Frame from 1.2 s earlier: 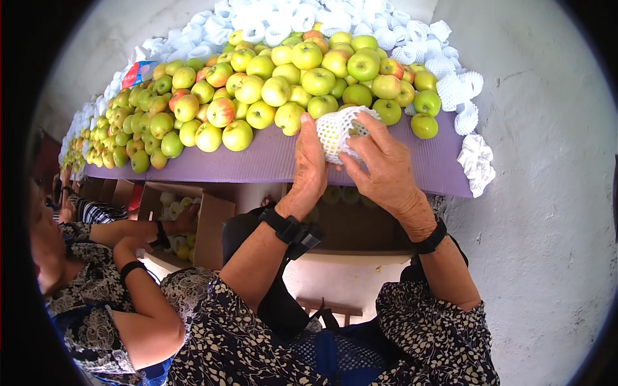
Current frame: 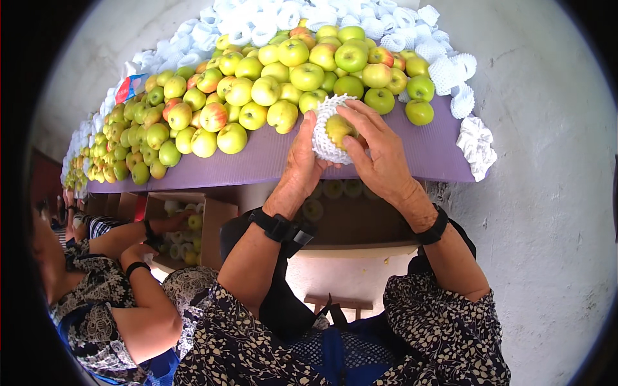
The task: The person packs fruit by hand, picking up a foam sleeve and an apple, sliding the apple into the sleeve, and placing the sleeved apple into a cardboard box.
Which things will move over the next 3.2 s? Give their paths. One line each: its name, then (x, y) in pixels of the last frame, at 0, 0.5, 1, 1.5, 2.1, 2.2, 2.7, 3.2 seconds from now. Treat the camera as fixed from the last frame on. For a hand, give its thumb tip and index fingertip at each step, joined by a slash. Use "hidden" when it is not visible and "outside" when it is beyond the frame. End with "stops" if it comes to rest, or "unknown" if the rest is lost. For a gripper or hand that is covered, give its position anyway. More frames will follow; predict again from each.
yellow-green apple in white foam net sleeve: (337, 129) (327, 125) (319, 119) (325, 121) (321, 117) (325, 118) (341, 122) (325, 126)
left hand: (305, 111)/(336, 118) (287, 108)/(329, 104) (274, 109)/(319, 97) (280, 111)/(318, 99) (281, 108)/(319, 99) (286, 109)/(323, 100) (295, 111)/(333, 102) (321, 123)/(321, 104)
right hand: (346, 144)/(345, 112) (349, 145)/(353, 119) (344, 139)/(352, 135) (351, 132)/(352, 115) (354, 130)/(366, 102) (342, 141)/(370, 91) (333, 149)/(357, 83) (328, 169)/(359, 87)

